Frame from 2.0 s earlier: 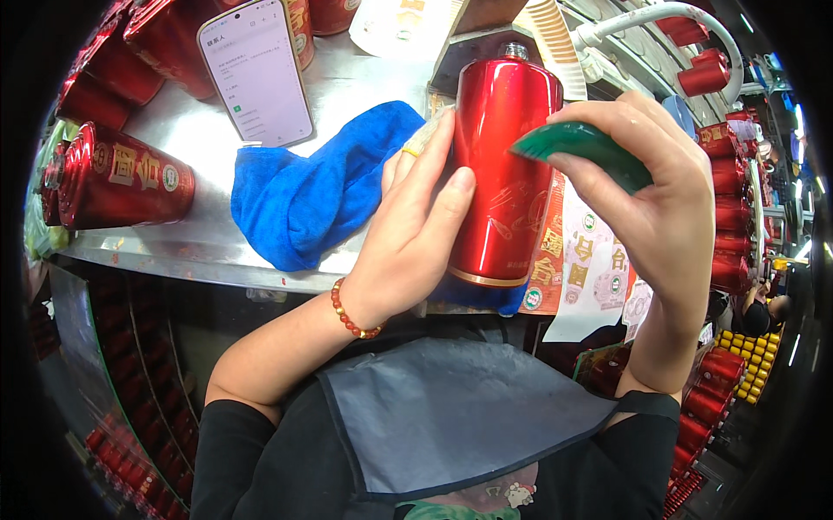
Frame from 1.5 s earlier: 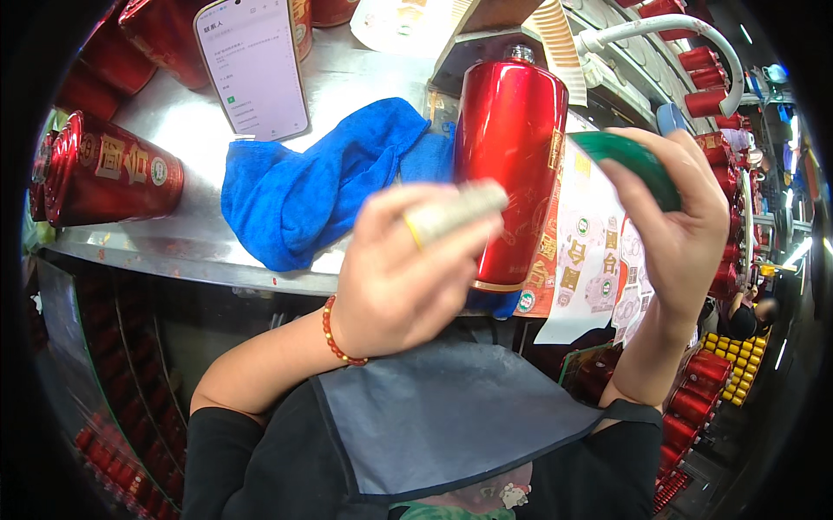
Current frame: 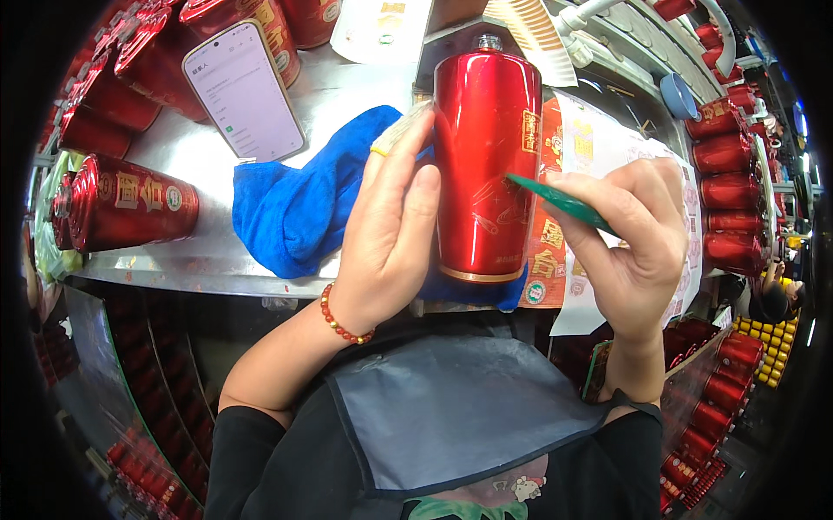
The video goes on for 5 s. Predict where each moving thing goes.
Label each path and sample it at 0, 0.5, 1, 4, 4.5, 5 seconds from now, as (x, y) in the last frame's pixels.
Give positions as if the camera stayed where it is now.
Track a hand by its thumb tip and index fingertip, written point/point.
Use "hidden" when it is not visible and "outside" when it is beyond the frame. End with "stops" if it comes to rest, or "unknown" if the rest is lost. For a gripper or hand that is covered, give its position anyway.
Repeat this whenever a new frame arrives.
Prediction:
green plastic scraper: (565, 204) (469, 294) (486, 348) (737, 74) outside outside
left hand: (426, 175)/(435, 111) (421, 168)/(444, 110) (475, 119)/(439, 89) unknown
right hand: (551, 233)/(541, 196) (515, 298)/(488, 260) (515, 333)/(499, 314) unknown

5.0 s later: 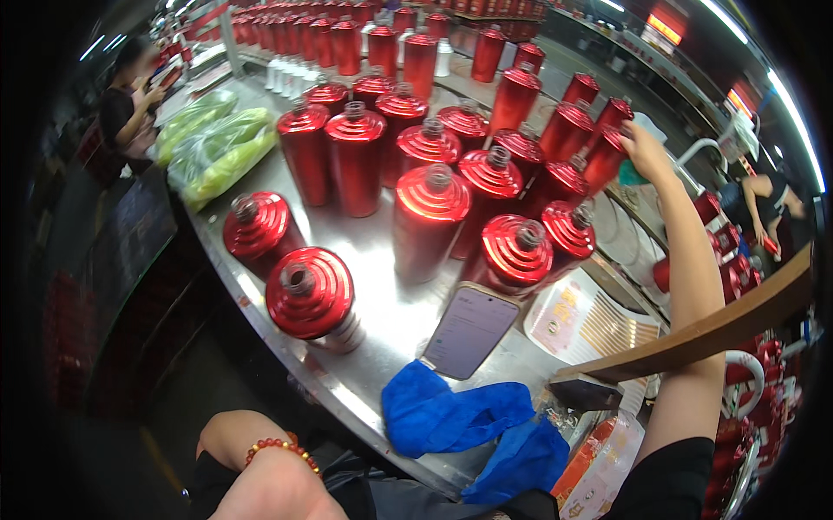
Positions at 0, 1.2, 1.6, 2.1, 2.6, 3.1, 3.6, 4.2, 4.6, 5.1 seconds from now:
red bottle: (604, 159) (543, 457) (537, 458) (549, 450) (546, 442) (544, 439) (545, 441) (543, 442) (539, 439) (545, 445)
green plastic scraper: (631, 172) (599, 484) (580, 487) (613, 475) (601, 477) (616, 471) (643, 452) (688, 439) (672, 441) (690, 459)
decal with gold characters: hidden hidden hidden (601, 450) (608, 435) (618, 436) (624, 428) (663, 411) (649, 417) (680, 428)
right hand: (618, 135)/(623, 118) (593, 440)/(584, 413) (577, 441)/(583, 411) (622, 429)/(623, 405) (596, 452)/(626, 434) (614, 448)/(637, 428) (627, 439)/(630, 429) (677, 416)/(675, 415) (664, 429)/(665, 427) (692, 428)/(692, 421)

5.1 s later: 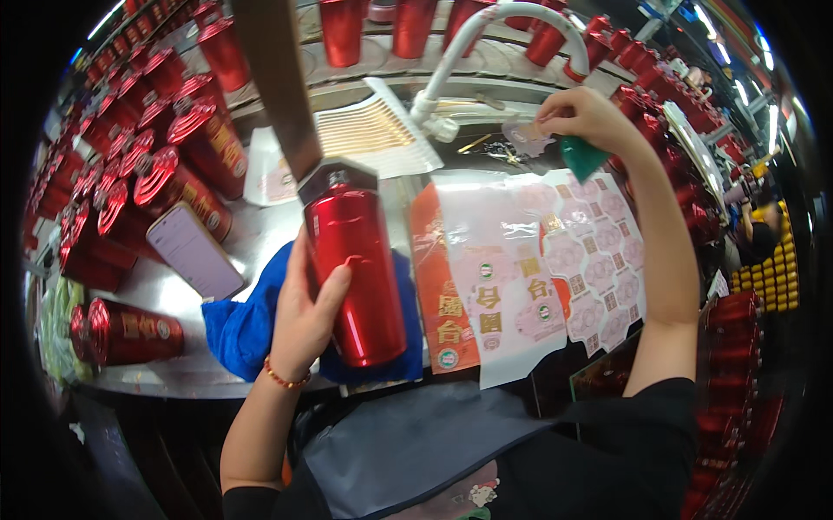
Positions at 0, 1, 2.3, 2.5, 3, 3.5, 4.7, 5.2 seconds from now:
green plastic scraper: (583, 157) (460, 244) (428, 247) (427, 253) (424, 254) (419, 254) (454, 348) (442, 358)
decal with gold characters: (526, 138) (387, 278) (370, 263) (369, 268) (368, 270) (366, 266) (372, 264) (368, 274)
left hand: (343, 266)/(317, 218) (386, 309)/(316, 228) (392, 325)/(321, 237) (386, 330)/(319, 241) (348, 303)/(319, 239) (341, 299)/(320, 244) (348, 312)/(327, 259) (358, 214)/(330, 192)
right hand: (546, 130)/(542, 124) (386, 224)/(382, 215) (368, 207)/(359, 201) (365, 214)/(354, 207) (362, 211)/(352, 204) (360, 205)/(347, 189) (400, 309)/(396, 256) (384, 321)/(388, 252)

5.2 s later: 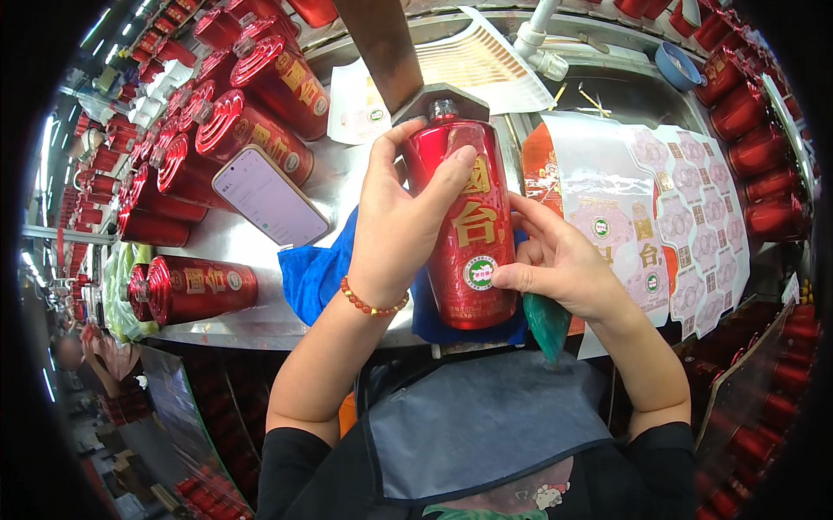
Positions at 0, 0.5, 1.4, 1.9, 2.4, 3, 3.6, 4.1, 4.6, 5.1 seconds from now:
green plastic scraper: (547, 322) (542, 325) (548, 315) (543, 315) (552, 310) (556, 299) (549, 274) (547, 289) (525, 254) (515, 319)
decal with gold characters: (474, 221) (468, 219) (469, 219) (465, 219) (462, 217) (468, 212) (473, 211) (467, 208) (467, 206) (481, 203)
left hand: (466, 152)/(427, 128) (449, 135)/(429, 120) (441, 133)/(429, 118) (458, 143)/(428, 119) (413, 170)/(407, 139) (448, 237)/(419, 174) (476, 252)/(426, 174) (450, 235)/(428, 174) (447, 230)/(422, 175) (487, 331)/(413, 188)
right hand: (490, 276)/(493, 197) (487, 276)/(489, 197) (497, 253)/(490, 196) (497, 250)/(486, 195) (508, 247)/(489, 201) (511, 232)/(491, 203) (505, 209)/(483, 195) (499, 222)/(483, 192) (537, 243)/(527, 213) (546, 327)/(524, 313)

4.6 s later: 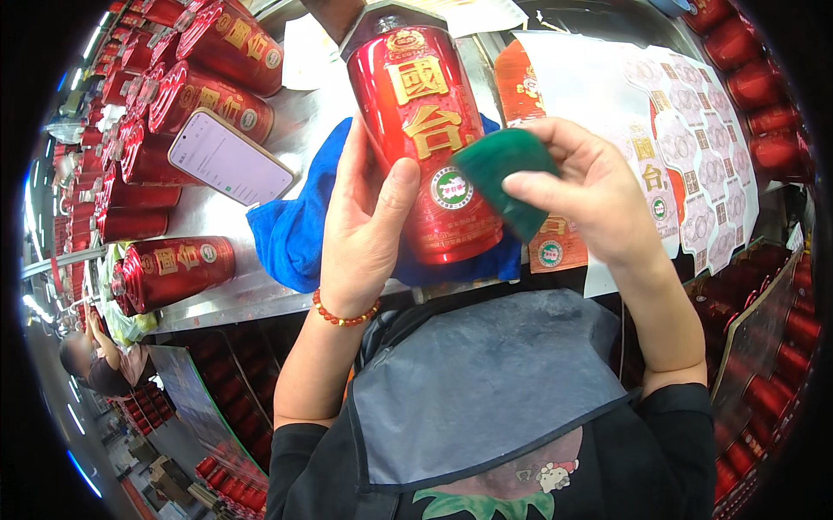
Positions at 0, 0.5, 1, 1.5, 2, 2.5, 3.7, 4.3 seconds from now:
green plastic scraper: (508, 175) (502, 251) (459, 286) (484, 159) (544, 108) (535, 111) outside outside
decal with gold characters: (433, 129) (435, 128) (450, 128) (444, 124) (429, 138) stops
left hand: (409, 155)/(382, 104) (476, 270)/(370, 117) (479, 232)/(376, 125) (475, 246)/(384, 134) (409, 125)/(360, 73) (396, 80)/(372, 51) (444, 94)/(387, 52) (442, 95)/(387, 51)
right hand: (520, 160)/(505, 131) (541, 258)/(511, 241) (510, 280)/(457, 263) (493, 188)/(474, 151) (545, 109)/(531, 75) (540, 106)/(522, 78) (449, 22)/outside (455, 25)/outside

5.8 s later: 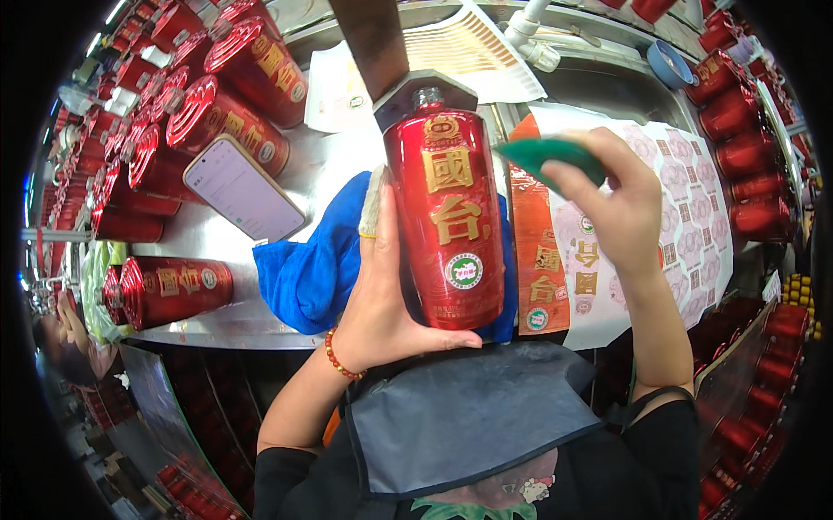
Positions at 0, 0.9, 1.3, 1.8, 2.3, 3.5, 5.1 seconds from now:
green plastic scraper: (553, 160) (500, 140) (514, 77) (499, 181) (541, 147) (492, 203) (460, 307)
crumpled blue cloth: (310, 266) (310, 266) (310, 266) (332, 251) (332, 218) (398, 313) (309, 287)
left hand: (474, 341)/(387, 182) (484, 307)/(398, 180) (468, 337)/(386, 198) (333, 308)/(320, 267) (325, 276)/(284, 207) (386, 363)/(377, 321) (487, 303)/(396, 185)
right hand: (543, 186)/(536, 159) (507, 133)/(491, 105) (510, 122)/(484, 92) (522, 194)/(495, 170) (553, 159)/(545, 128) (538, 198)/(506, 166) (525, 284)/(498, 267)

